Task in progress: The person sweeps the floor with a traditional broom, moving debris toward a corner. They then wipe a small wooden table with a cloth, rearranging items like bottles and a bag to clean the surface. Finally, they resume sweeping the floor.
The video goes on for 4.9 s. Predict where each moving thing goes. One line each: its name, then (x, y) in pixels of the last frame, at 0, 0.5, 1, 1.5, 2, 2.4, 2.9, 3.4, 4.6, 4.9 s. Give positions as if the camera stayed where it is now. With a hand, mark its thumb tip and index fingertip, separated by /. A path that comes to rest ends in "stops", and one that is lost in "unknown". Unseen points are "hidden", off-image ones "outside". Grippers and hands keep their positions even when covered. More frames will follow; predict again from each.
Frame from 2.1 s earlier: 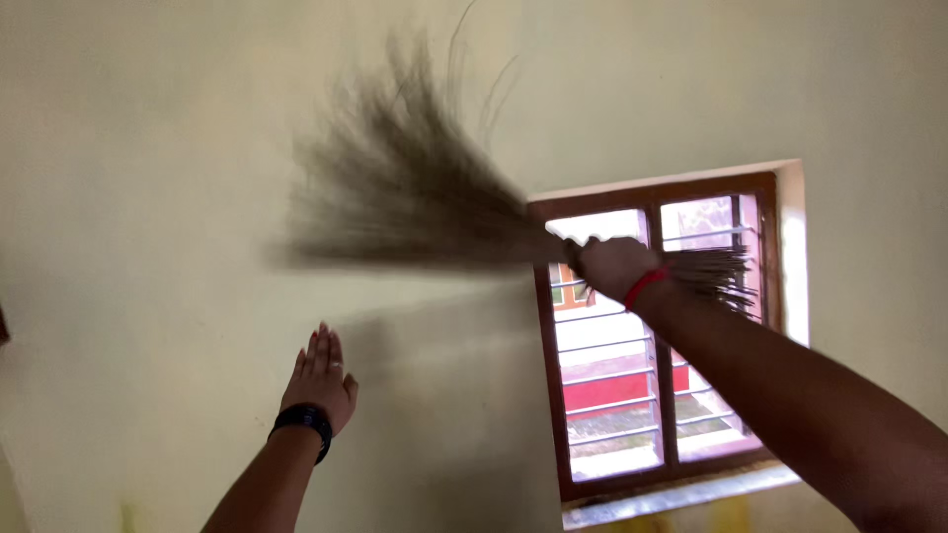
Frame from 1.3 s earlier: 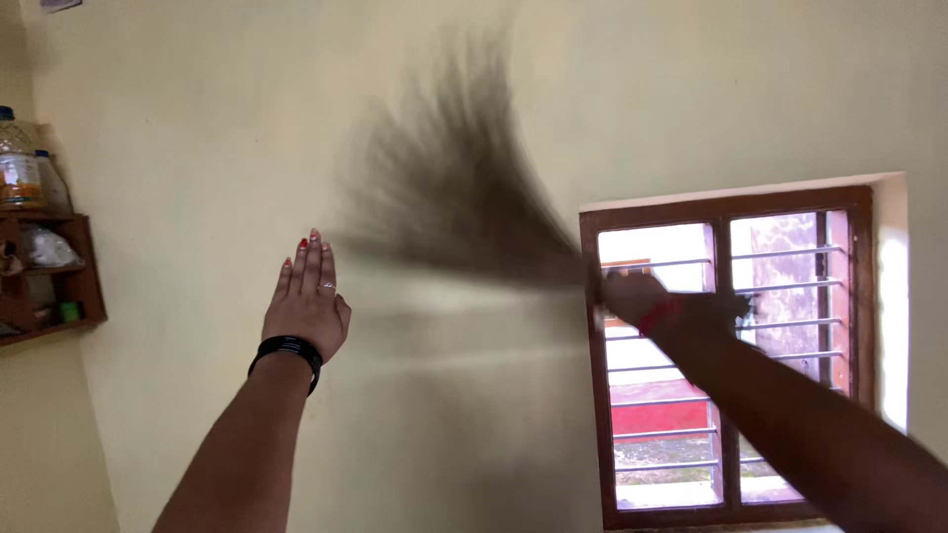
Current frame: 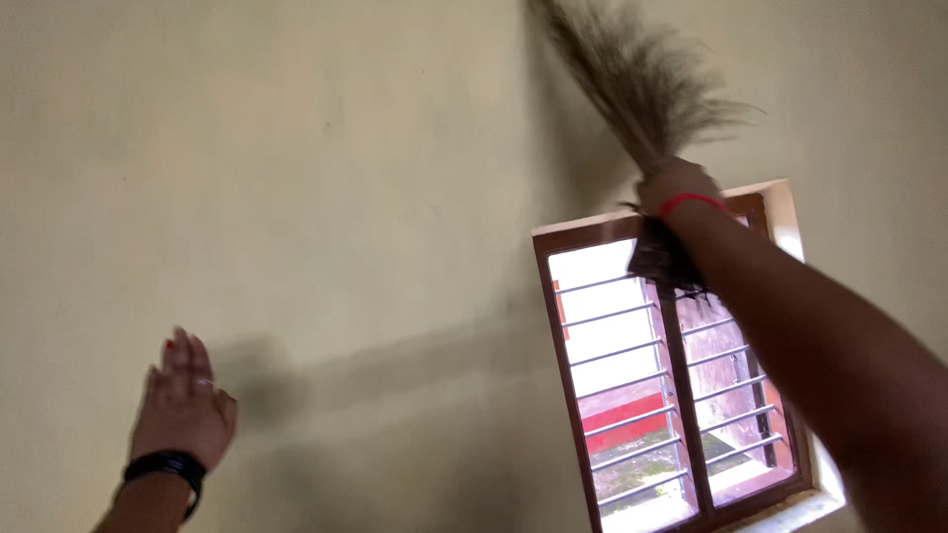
straw broom: (644, 148) (588, 82) (485, 133) outside (564, 450) outside outside outside outside outside
left hand: (219, 387)/(191, 336) (256, 443)/(242, 382) (260, 415)/(243, 361) (307, 501)/(280, 451) outside outside outside outside outside unknown
right hand: (641, 186)/(657, 182) (574, 111)/(599, 114) (548, 185)/(565, 187) outside outside/(723, 513) outside outside outside outside outside

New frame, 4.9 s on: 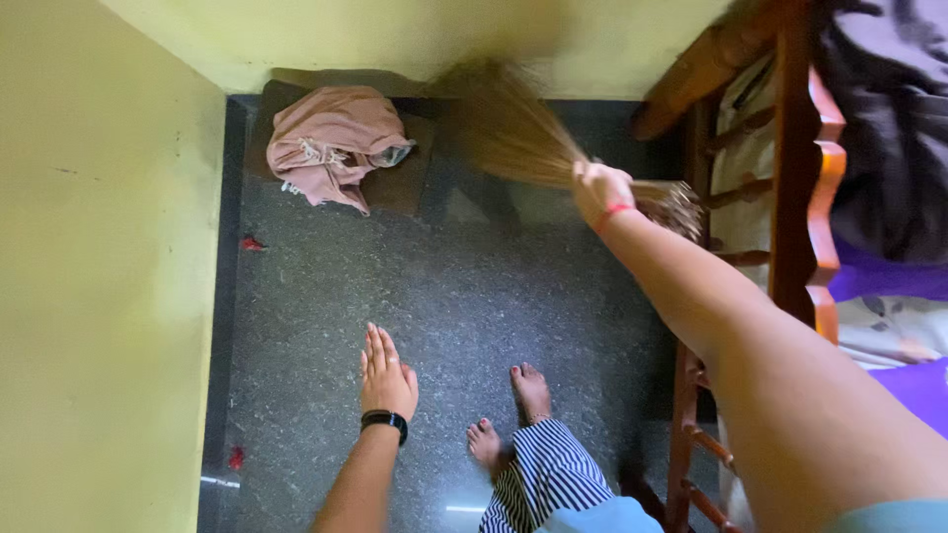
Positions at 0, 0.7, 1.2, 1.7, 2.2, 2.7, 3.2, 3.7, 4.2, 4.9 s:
straw broom: (551, 151) (591, 139) (559, 324) (546, 323) (582, 318) (563, 306) (533, 255) (528, 232) stops
pink fringed cloth: (335, 144) (335, 144) (335, 144) (335, 144) (335, 144) (335, 144) (335, 144) (335, 144) (373, 134) (547, 126)
low brown wooden stool: (370, 163) (370, 163) (370, 163) (370, 163) (370, 163) (370, 163) (370, 163) (370, 163) (401, 164) (543, 145)
red flower: (445, 155) (418, 241) (399, 300) (392, 350) hidden hidden hidden hidden hidden hidden
left hand: (403, 364)/(378, 328) (400, 393)/(374, 358) (398, 408)/(373, 373) (399, 433)/(374, 398) (404, 385)/(380, 347) (439, 283)/(403, 248) (427, 212)/(402, 172) (389, 211)/(338, 195) (423, 223)/(375, 190) (554, 220)/(559, 174)
right hand: (588, 184)/(583, 161) (629, 189)/(636, 167) (624, 335)/(626, 325) (574, 395)/(582, 379) (619, 401)/(633, 374) (532, 327)/(526, 335) (486, 258)/(486, 274) (411, 181)/(445, 184) (454, 175)/(465, 171) (634, 138)/(646, 125)

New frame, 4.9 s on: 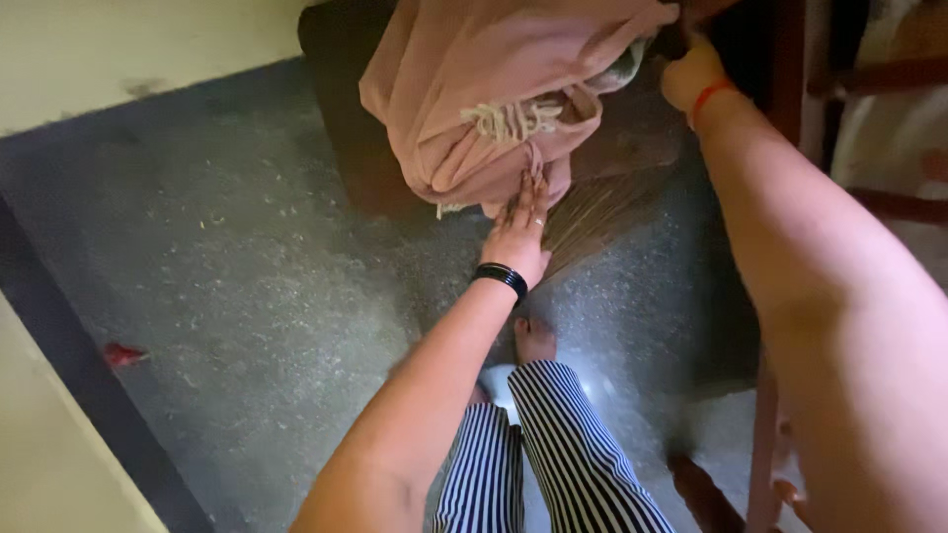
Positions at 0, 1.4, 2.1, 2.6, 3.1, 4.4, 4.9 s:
straw broom: (585, 222) (504, 437) outside (255, 403) (264, 361) (234, 524) outside
pink fringed cloth: (496, 92) (505, 113) stops
low brown wooden stool: (496, 118) (516, 99) stops
left hand: (545, 253)/(539, 178) outside/(401, 520) outside (319, 517)/(327, 509) (313, 458)/(311, 447) outside outside
right hand: (654, 58)/(672, 21) (486, 329)/(482, 272) outside (453, 368)/(444, 347) (449, 324)/(447, 318) outside outside

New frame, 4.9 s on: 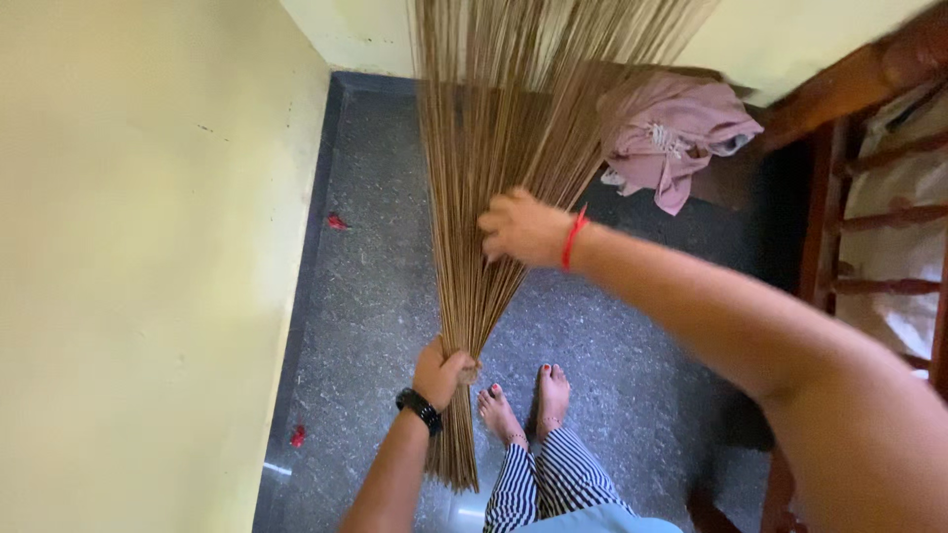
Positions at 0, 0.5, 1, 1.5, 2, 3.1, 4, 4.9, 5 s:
straw broom: (481, 222) (443, 239) (538, 212) (503, 228) (433, 255) (478, 190) (539, 304) (522, 438) (476, 473)
left hand: (463, 355)/(467, 347) (483, 347)/(487, 345) (460, 335)/(430, 306) (406, 288)/(367, 266) (396, 317)/(353, 304) (357, 445)/(312, 441) (343, 526)/(294, 511) outside outside
right hand: (500, 258)/(499, 254) (477, 349)/(494, 304) (570, 266)/(583, 245) (582, 256)/(568, 232) (490, 279)/(480, 260) (514, 242)/(523, 213) (545, 352)/(562, 346) (520, 503)/(529, 484) outside/(499, 528)

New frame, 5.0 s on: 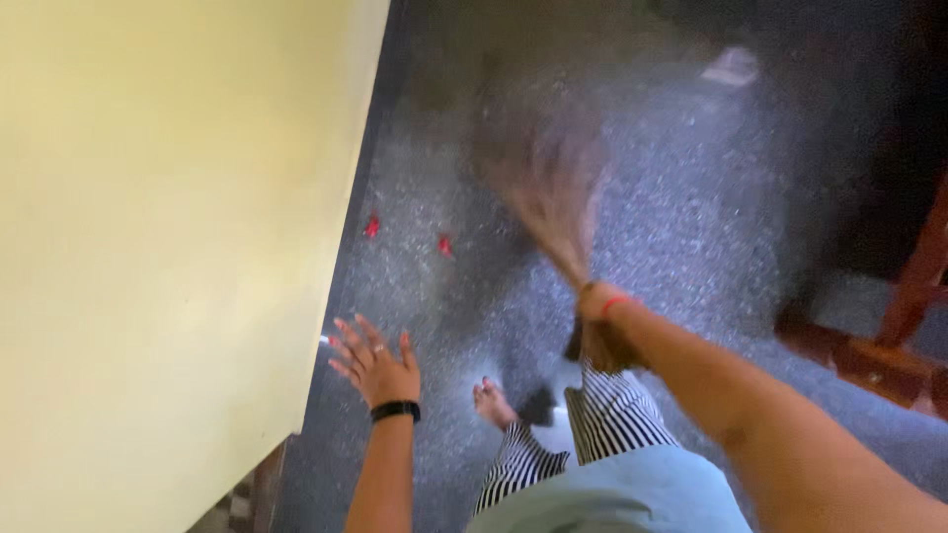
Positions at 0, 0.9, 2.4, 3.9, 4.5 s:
straw broom: (566, 244) (442, 318) (652, 400) (473, 442) outside
left hand: (403, 335)/(357, 316) (332, 406)/(291, 387) (475, 374)/(458, 331) (290, 509)/(268, 481) outside
right hand: (576, 307)/(584, 302) (480, 356)/(485, 346) (631, 451)/(644, 442) (480, 500)/(497, 480) outside

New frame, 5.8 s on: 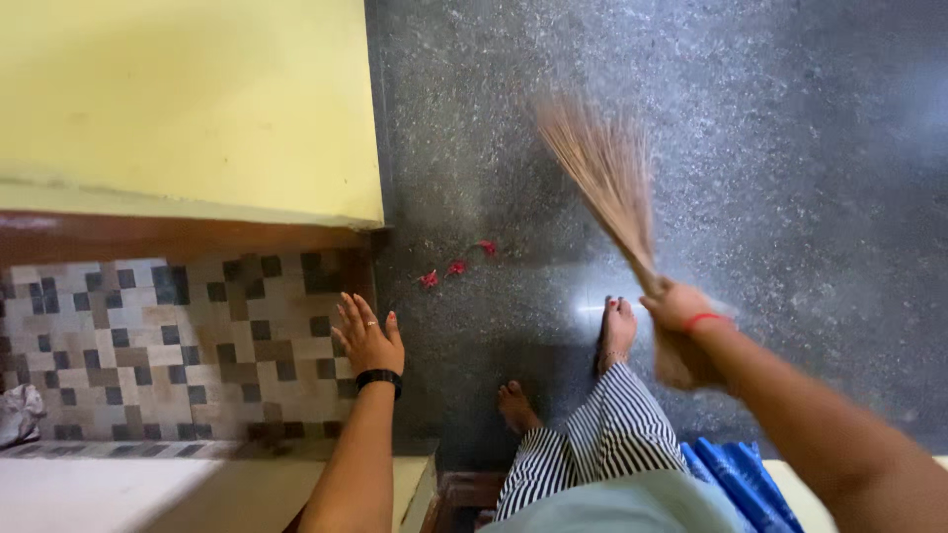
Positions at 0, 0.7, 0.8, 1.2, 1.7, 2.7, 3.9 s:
straw broom: (630, 237) (634, 281) (682, 280) (546, 380) (801, 384) (735, 436) (555, 475)
red flower: (487, 247) (487, 247) (487, 247) (430, 306) stops
left hand: (392, 314)/(355, 294) (381, 344)/(349, 321) (393, 343)/(361, 318) (454, 339)/(427, 308) (479, 348)/(453, 316) (515, 392)/(489, 356) (344, 463)/(302, 447)
right hand: (642, 297)/(657, 281) (664, 371)/(681, 346) (675, 350)/(698, 331) (587, 461)/(611, 411) (754, 424)/(764, 426) (694, 486)/(691, 481) outside/(582, 526)

